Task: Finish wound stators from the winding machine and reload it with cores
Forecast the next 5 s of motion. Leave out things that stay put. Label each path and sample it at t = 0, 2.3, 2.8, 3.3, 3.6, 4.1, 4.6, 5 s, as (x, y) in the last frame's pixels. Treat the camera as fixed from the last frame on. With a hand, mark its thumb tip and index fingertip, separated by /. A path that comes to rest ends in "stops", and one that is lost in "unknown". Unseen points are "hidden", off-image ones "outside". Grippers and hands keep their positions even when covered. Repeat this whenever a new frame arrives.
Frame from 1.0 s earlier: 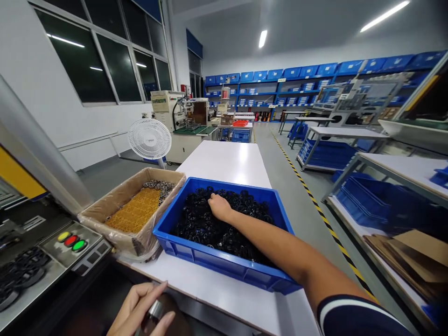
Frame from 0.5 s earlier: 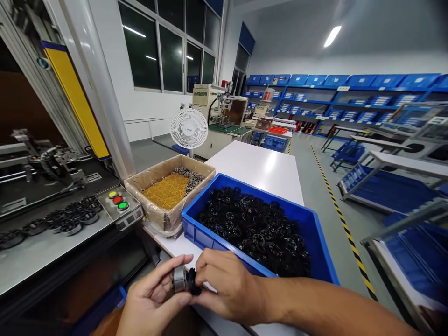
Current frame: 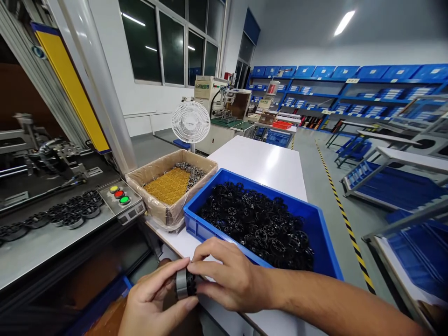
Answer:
silver metal stator core: hidden hidden hidden (183, 167) (177, 239) (186, 304) (181, 298) (180, 295)
black plastic insulator cap: hidden hidden hidden hidden (213, 227) (196, 307) (191, 298) (190, 297)
left hand: (195, 295)/(187, 264) (103, 190)/(103, 178) (187, 167)/(187, 162) (188, 173)/(186, 170) (179, 243)/(180, 224) (204, 331)/(191, 280) (195, 319)/(187, 276) (196, 317)/(185, 274)
right hand: (196, 288)/(190, 269) (236, 231)/(227, 225) (240, 235)/(232, 230) (227, 232)/(226, 222) (213, 236)/(207, 223) (201, 320)/(195, 298) (198, 314)/(190, 284) (195, 319)/(191, 282)

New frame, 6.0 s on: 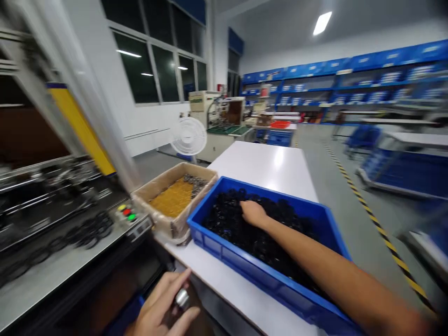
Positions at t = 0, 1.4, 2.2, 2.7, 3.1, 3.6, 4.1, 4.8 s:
silver metal stator core: (182, 299) (183, 303) (189, 310) (55, 262) hidden hidden hidden hidden
black plastic insulator cap: hidden (191, 301) (197, 310) hidden hidden hidden hidden hidden
silver metal stator core: hidden hidden hidden hidden hidden hidden (180, 181) (188, 307)
left hand: (194, 305)/(189, 273) (201, 318)/(190, 280) (206, 331)/(197, 285) (58, 264)/(60, 258) unknown
right hand: (233, 208)/(236, 208) (201, 312)/(189, 289) (199, 333)/(190, 293) (215, 225)/(215, 220) (235, 240)/(228, 235) (237, 237)/(231, 238) (235, 230)/(231, 231) (202, 318)/(195, 298)

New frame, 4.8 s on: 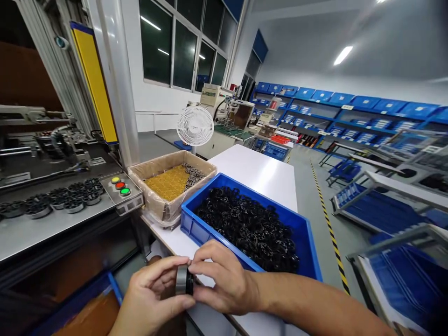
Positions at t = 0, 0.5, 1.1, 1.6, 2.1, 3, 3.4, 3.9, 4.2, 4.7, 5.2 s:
silver metal stator core: (181, 280) (182, 280) (178, 280) (173, 274) (168, 269) (182, 276) (152, 267) (12, 225) hidden hidden hidden
black plastic insulator cap: hidden hidden hidden hidden hidden (191, 277) (159, 269) hidden hidden hidden hidden
right hand: (193, 292)/(190, 272) (195, 293)/(190, 268) (188, 296)/(187, 271) (187, 262)/(184, 233) (217, 212)/(217, 210) (201, 277)/(191, 266) (200, 256)/(198, 231) (220, 228)/(216, 224) (228, 235)/(221, 233) (232, 246)/(222, 240) (222, 237)/(224, 240)

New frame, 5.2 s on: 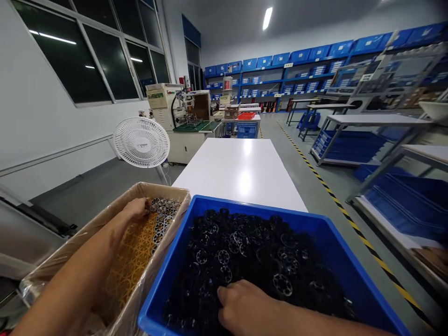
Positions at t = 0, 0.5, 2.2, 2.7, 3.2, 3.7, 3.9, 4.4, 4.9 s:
silver metal stator core: (148, 206) outside hidden hidden hidden hidden hidden hidden hidden
right hand: (230, 327)/(235, 329) (204, 333)/(192, 328) unknown

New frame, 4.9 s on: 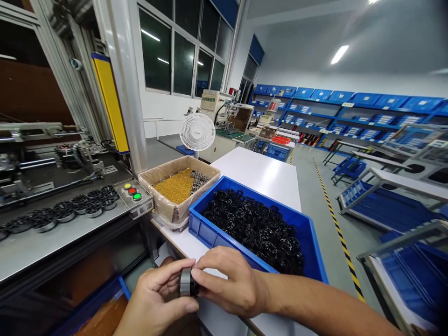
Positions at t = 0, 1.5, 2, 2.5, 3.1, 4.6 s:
left hand: (200, 302)/(196, 263) (1, 279)/outside unknown

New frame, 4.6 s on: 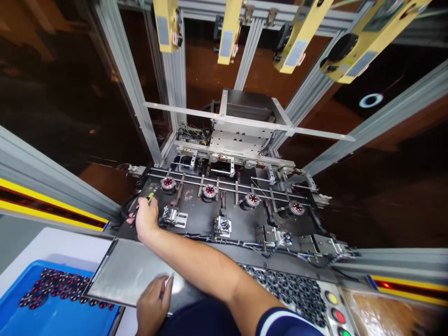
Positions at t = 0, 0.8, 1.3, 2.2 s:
green-and-black handled cutting pliers: (150, 197) (154, 196) (155, 247) (201, 206)
right hand: (142, 197)/(141, 197) (146, 193)/(146, 194) (146, 265)/(147, 258) (196, 207)/(196, 206)

